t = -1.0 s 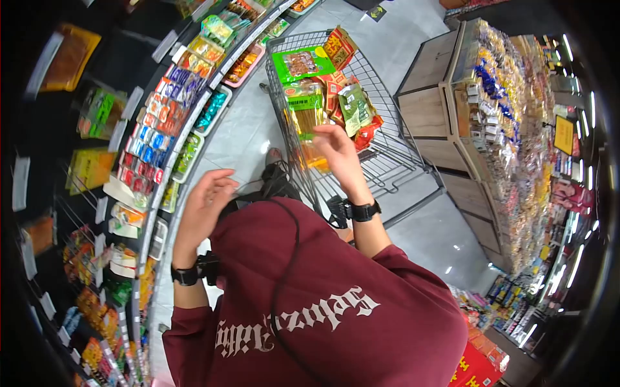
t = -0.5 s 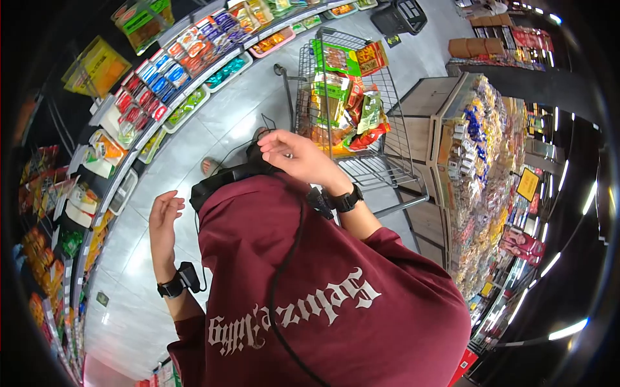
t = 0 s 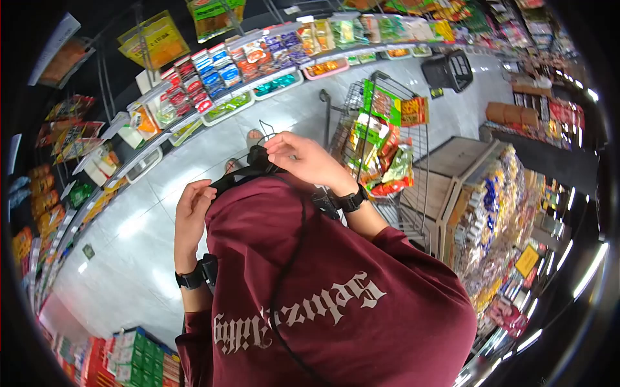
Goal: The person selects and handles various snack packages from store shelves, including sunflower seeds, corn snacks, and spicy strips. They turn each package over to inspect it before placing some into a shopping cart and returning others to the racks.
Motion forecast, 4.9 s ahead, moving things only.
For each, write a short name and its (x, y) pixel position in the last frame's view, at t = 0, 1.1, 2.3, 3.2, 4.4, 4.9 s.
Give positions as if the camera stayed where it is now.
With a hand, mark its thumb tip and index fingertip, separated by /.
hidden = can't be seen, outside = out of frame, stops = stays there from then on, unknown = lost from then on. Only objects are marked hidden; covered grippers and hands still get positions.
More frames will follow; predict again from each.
red and yellow spicy strip packet: (77, 143) (77, 143) (77, 143) (76, 146) (88, 231) (111, 238)
left hand: (208, 194)/(211, 183) (206, 218)/(207, 206) (100, 263)/(99, 254) (59, 172)/(58, 160) (72, 273)/(73, 266) (100, 281)/(93, 265)
right hand: (271, 158)/(268, 148) (251, 166)/(246, 156) (73, 213)/(72, 208) (66, 158)/(69, 152) (79, 233)/(64, 214) (102, 258)/(99, 249)

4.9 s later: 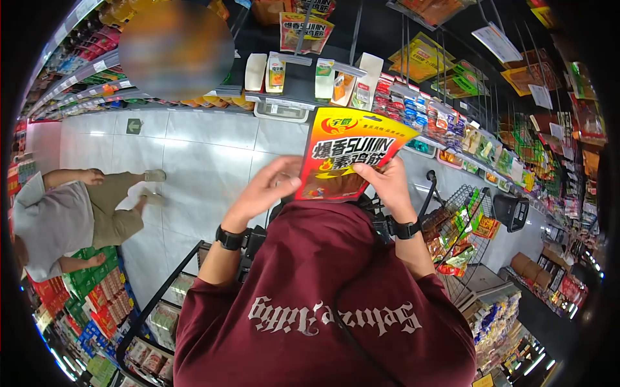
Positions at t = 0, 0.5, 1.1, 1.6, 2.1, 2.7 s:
red and yellow spicy strip packet: (347, 157) (404, 165) (476, 215) (471, 256) (473, 271) (485, 265)
left hand: (295, 178)/(300, 155) (381, 195)/(382, 188) (462, 224)/(463, 213) (468, 246)/(472, 237) (473, 254)/(470, 253) (483, 221)/(479, 222)
right hand: (355, 167)/(355, 156) (416, 193)/(417, 179) (475, 232)/(475, 226) (469, 266)/(467, 263) (469, 277)/(465, 275) (540, 346)/(543, 347)

